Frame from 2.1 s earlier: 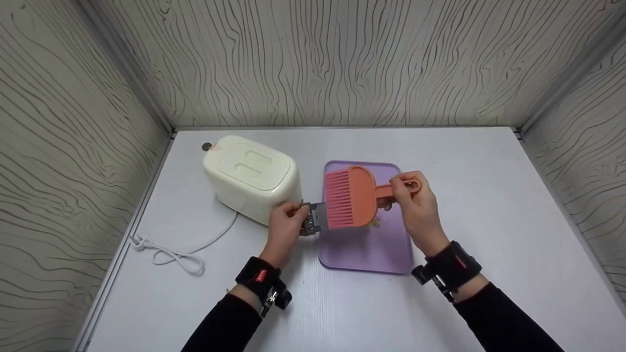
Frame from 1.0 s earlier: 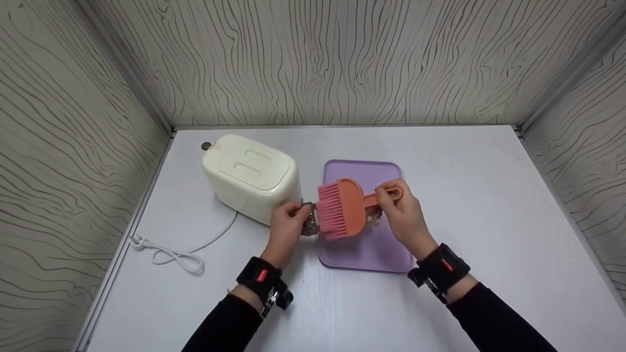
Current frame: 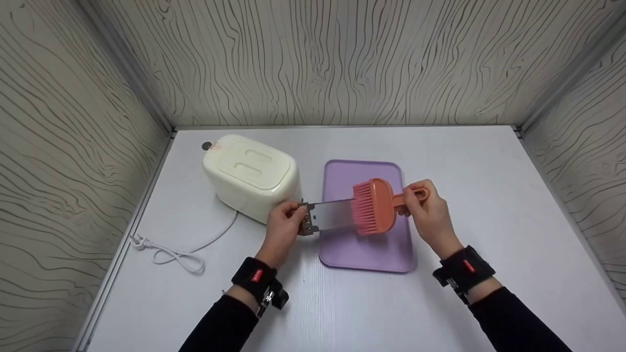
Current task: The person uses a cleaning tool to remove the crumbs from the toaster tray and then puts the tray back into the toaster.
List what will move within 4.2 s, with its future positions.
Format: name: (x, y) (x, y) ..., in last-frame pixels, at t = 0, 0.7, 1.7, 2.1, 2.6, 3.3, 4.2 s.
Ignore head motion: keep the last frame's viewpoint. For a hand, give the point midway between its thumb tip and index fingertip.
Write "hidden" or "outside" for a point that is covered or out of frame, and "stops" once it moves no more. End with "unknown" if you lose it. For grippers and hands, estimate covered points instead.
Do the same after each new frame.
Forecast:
orange hand brush with pink bristles: (382, 204) (392, 204) (390, 195) (390, 201) (393, 210) (401, 212) (410, 188)
right hand: (412, 200) (422, 201) (419, 199) (420, 200) (425, 204) (434, 204) (443, 188)

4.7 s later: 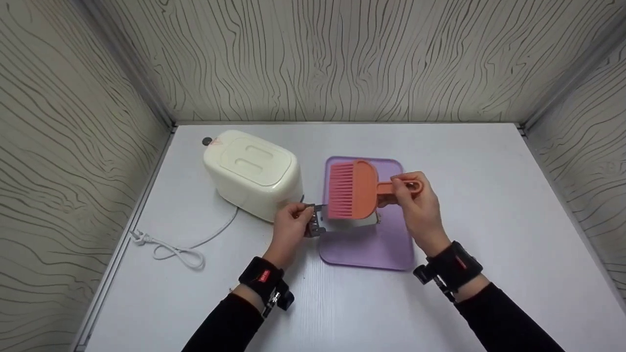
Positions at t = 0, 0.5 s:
orange hand brush with pink bristles: (365, 190) (352, 195)
right hand: (402, 189) (384, 194)

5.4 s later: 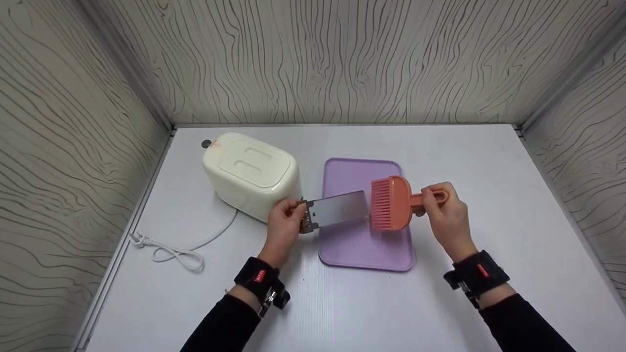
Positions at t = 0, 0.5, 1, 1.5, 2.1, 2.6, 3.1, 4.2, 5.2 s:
orange hand brush with pink bristles: (401, 202) (401, 192) (394, 193) (394, 206) (399, 211) (406, 201) (437, 191) (445, 198) (440, 204)
metal toaster crumb tray: (334, 210) (333, 210) (336, 211) (334, 210) (333, 207) (332, 203) (330, 201) (328, 200) (329, 193)
right hand: (430, 200) (434, 193) (426, 197) (427, 205) (437, 210) (443, 204) (460, 195) (465, 217) (460, 232)

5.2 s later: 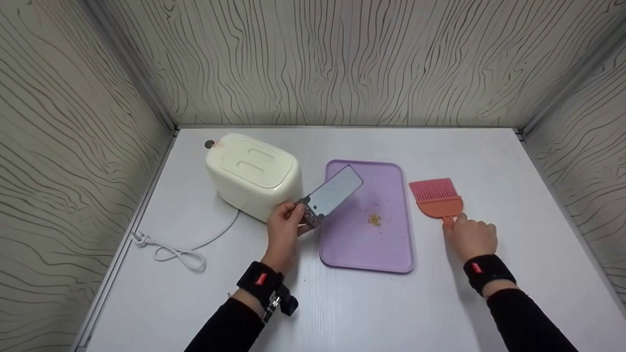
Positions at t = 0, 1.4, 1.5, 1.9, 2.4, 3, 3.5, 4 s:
metal toaster crumb tray: (331, 195) (351, 186) (354, 186) (357, 187) (351, 181) (345, 182) (343, 183) (354, 178)
left hand: (312, 214) (333, 210) (335, 211) (338, 215) (348, 222) (360, 230) (367, 231) (344, 215)
right hand: (460, 234) (347, 230) (347, 232) (351, 233) (362, 222) (372, 215) (374, 211) (387, 201)

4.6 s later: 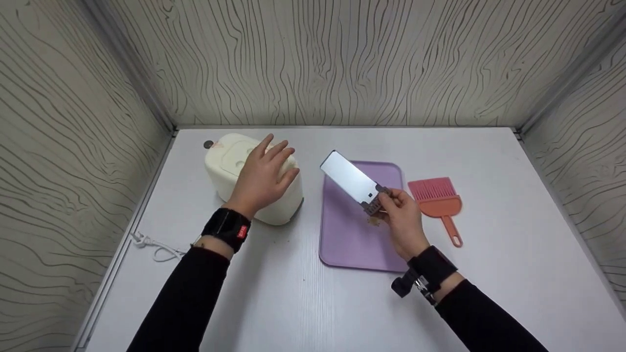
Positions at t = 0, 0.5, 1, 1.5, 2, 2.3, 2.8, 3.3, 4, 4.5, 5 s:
metal toaster crumb tray: (353, 182) (348, 189) (339, 197) (330, 213) (320, 219) stops
right hand: (388, 201) (384, 205) (377, 210) (364, 220) (355, 225) (355, 226) (350, 228) stops

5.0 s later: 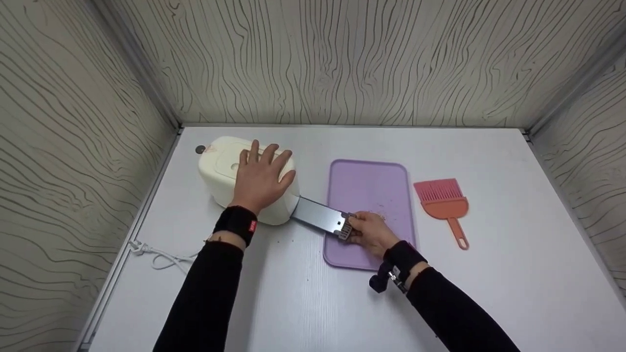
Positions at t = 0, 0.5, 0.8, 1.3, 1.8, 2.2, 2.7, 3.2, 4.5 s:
metal toaster crumb tray: (322, 217) (314, 217) (314, 217) (309, 217) (305, 216) (303, 216) (303, 215) (303, 215) (292, 208)
right hand: (354, 228) (341, 228) (339, 225) (334, 222) (334, 221) (333, 221) (331, 219) (324, 226) (300, 224)

